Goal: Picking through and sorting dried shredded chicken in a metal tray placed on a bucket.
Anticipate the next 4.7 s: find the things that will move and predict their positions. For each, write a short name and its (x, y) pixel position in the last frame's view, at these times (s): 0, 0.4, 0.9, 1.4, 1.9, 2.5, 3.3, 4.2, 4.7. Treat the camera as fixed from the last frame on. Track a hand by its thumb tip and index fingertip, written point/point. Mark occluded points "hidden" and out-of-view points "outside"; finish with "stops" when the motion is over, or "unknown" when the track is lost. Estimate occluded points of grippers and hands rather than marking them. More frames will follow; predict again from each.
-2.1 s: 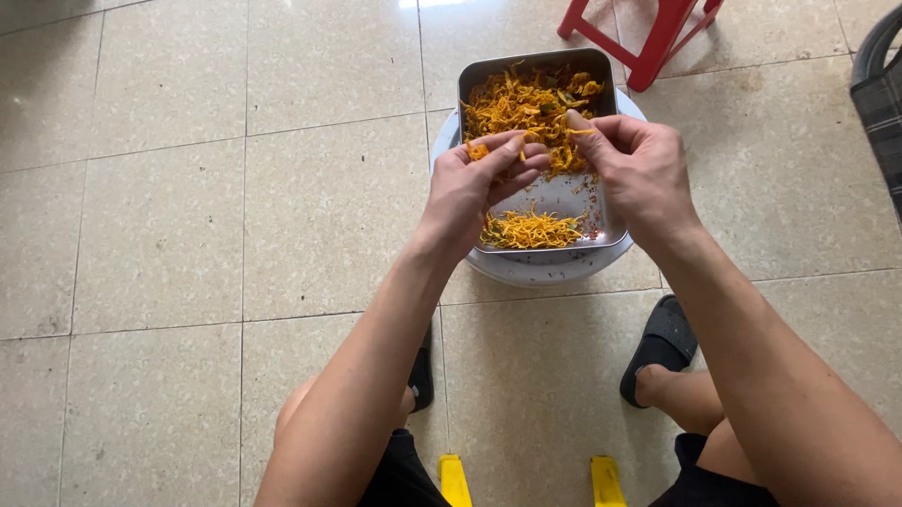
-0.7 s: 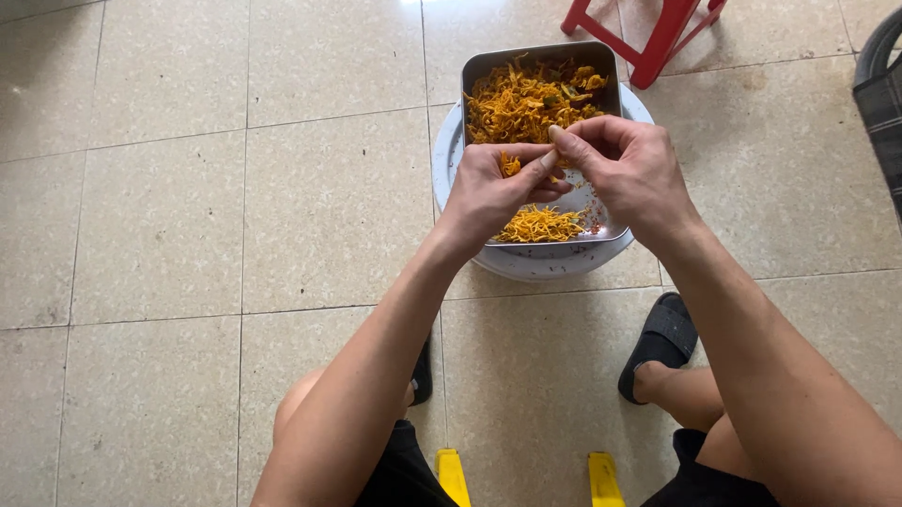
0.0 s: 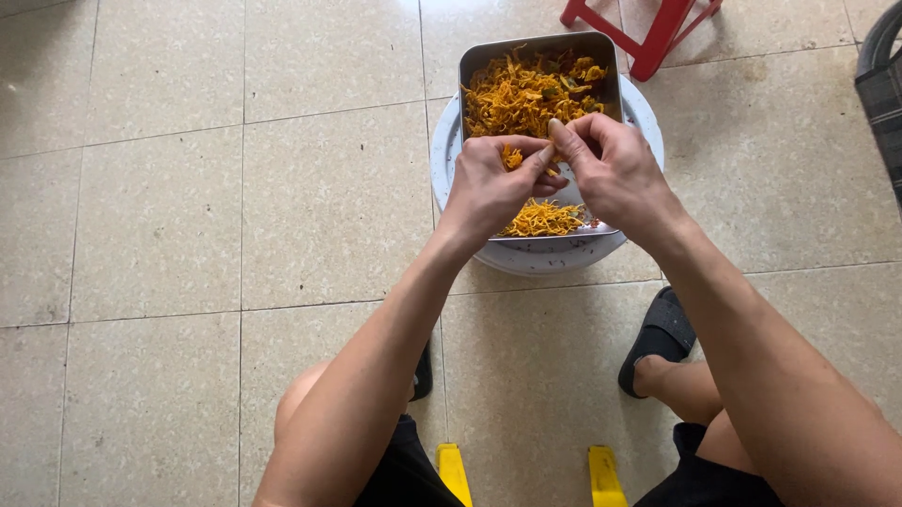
handful of orange shredded chicken: (517, 158) (504, 151) (513, 153) (503, 150) (508, 155) (499, 154) (486, 155) (507, 158) (509, 154)
left hand: (549, 148)/(555, 144) (535, 137)/(542, 134) (547, 141)/(551, 139) (530, 141)/(532, 139) (538, 146)/(540, 142) (529, 148)/(530, 144) (508, 153)/(510, 151) (537, 156)/(531, 104) (546, 157)/(551, 146)
right hand: (556, 131)/(556, 151) (567, 125)/(568, 126) (553, 136)/(551, 142) (563, 123)/(553, 146) (550, 140)/(547, 144) (581, 111)/(573, 127) (556, 148)/(562, 153) (548, 141)/(546, 146) (561, 126)/(558, 140)

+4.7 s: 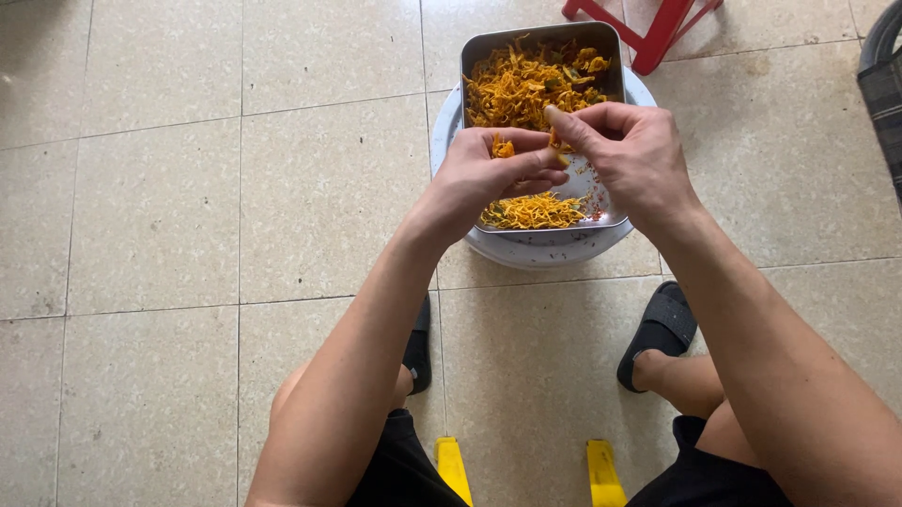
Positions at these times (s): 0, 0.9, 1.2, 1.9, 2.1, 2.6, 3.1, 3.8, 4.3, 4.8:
handful of orange shredded chicken: (510, 148) (503, 152) (490, 153) (488, 148) (502, 155) (470, 136) (486, 140) (493, 140) (506, 148) (509, 152)
left hand: (547, 150)/(552, 139) (523, 127)/(535, 120) (504, 120)/(514, 113) (535, 148)/(529, 148) (532, 131)/(546, 134) (506, 108)/(509, 123) (521, 114)/(528, 137) (519, 114)/(531, 132) (545, 132)/(557, 138) (549, 147)/(558, 147)
right hand: (563, 119)/(559, 133) (563, 115)/(559, 130) (572, 110)/(567, 126) (589, 100)/(581, 118) (572, 113)/(566, 129) (571, 117)/(567, 135) (559, 129)/(556, 130) (552, 130)/(546, 133) (562, 120)/(558, 129) (559, 130)/(554, 146)

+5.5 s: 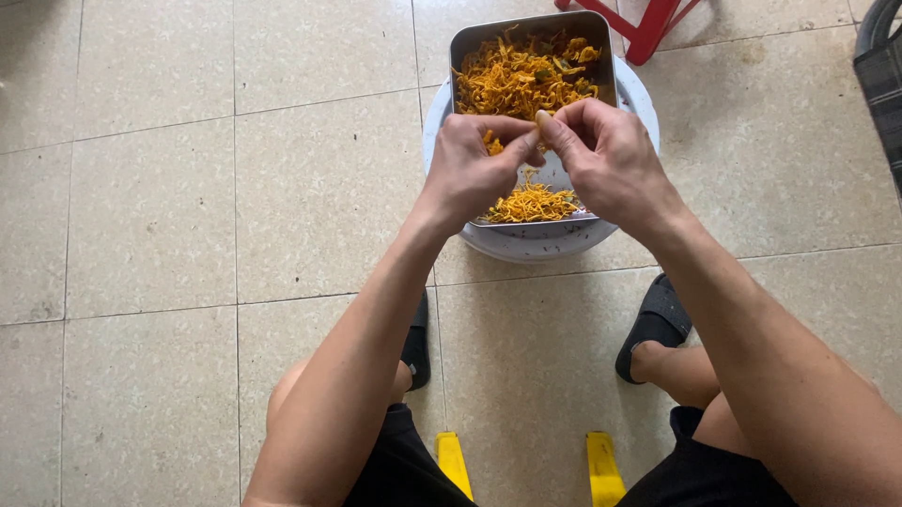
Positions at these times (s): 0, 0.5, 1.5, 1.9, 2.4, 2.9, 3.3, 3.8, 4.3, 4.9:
handful of orange shredded chicken: (500, 142) (500, 144) (497, 142) (505, 145) (493, 138) (505, 144) (484, 135) (494, 140) (505, 145) (494, 137)
left hand: (533, 137)/(542, 133) (532, 132)/(541, 127) (533, 128)/(538, 127) (538, 135)/(543, 128) (525, 123)/(529, 120) (539, 129)/(544, 126) (507, 122)/(508, 120) (523, 125)/(529, 126) (536, 130)/(539, 130) (524, 125)/(530, 125)
right hand: (543, 124)/(544, 137) (545, 120)/(544, 128) (551, 120)/(551, 123) (548, 122)/(546, 133) (553, 115)/(558, 113) (548, 120)/(541, 131) (568, 102)/(558, 118) (544, 125)/(538, 121) (544, 124)/(540, 133) (548, 126)/(549, 119)

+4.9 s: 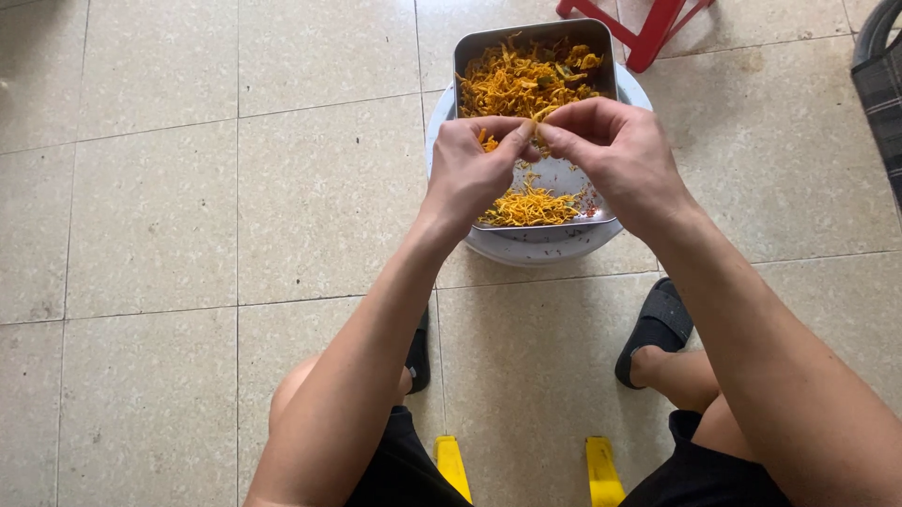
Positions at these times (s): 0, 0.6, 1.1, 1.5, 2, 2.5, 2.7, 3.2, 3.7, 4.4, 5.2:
left hand: (526, 127)/(532, 127) (534, 130)/(538, 128) (515, 123)/(517, 120) (538, 136)/(546, 135) (514, 123)/(520, 122) (536, 125)/(540, 123) (533, 123)/(538, 123) (544, 125)/(552, 116) (540, 135)/(545, 132) (529, 139)/(532, 140) (534, 137)/(537, 135)
right hand: (550, 129)/(551, 122) (547, 122)/(543, 133) (548, 147)/(552, 142) (549, 126)/(551, 130) (568, 109)/(564, 120) (549, 126)/(548, 136) (552, 123)/(549, 137) (560, 116)/(556, 135) (551, 126)/(552, 128) (552, 134)/(551, 138) (561, 113)/(558, 125)

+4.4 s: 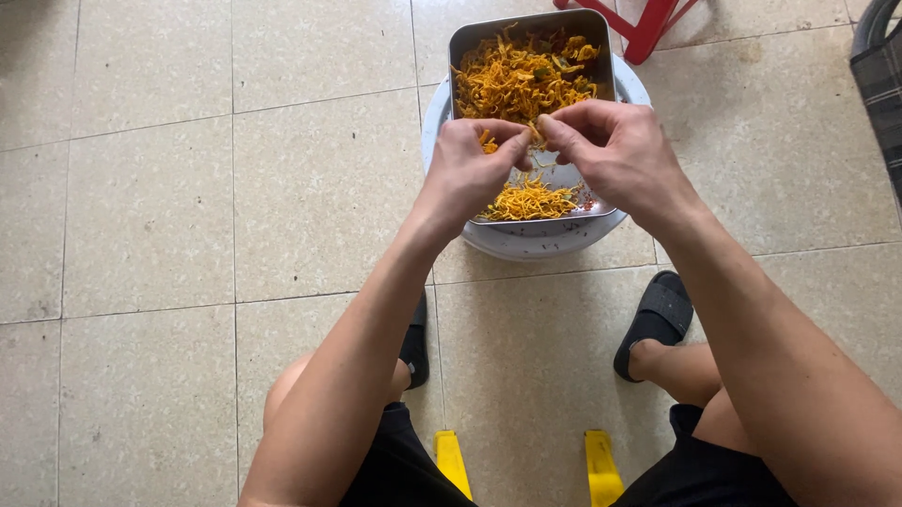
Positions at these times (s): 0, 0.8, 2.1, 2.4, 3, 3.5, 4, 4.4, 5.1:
handful of orange shredded chicken: (495, 141) (487, 138) (506, 143) (498, 125) (528, 113) (519, 125) (513, 130) stops
left hand: (525, 132)/(529, 134) (530, 131)/(534, 128) (485, 85)/(535, 96) (465, 89)/(528, 86) (510, 84)/(538, 97) (492, 90)/(523, 109) (518, 89)/(532, 107) (512, 83)/(528, 101) (544, 116)/(554, 119)
right hand: (549, 127)/(547, 131) (558, 105)/(555, 118) (537, 124)/(536, 124) (511, 153)/(520, 128) (555, 93)/(546, 103) (572, 79)/(557, 97) (569, 81)/(560, 100) (567, 85)/(563, 108) (563, 92)/(567, 107)

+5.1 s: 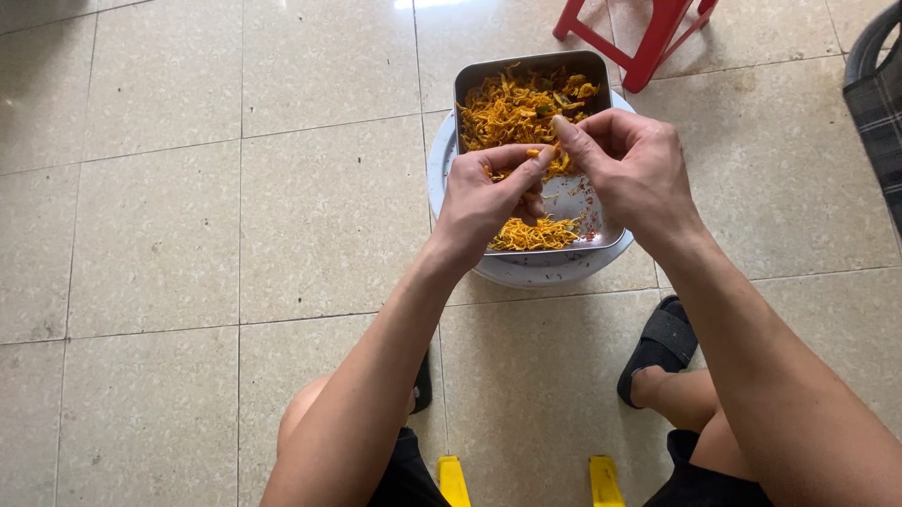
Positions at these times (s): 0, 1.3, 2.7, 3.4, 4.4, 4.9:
left hand: (544, 155)/(554, 156) (540, 153)/(551, 153) (544, 157)/(555, 160) (544, 160)/(554, 166) (535, 173)/(527, 170) (520, 166)/(532, 150)
right hand: (562, 132)/(566, 145) (558, 138)/(556, 143) (560, 142)/(559, 148) (561, 148)/(558, 162) (555, 174)/(569, 174) (559, 157)/(562, 157)

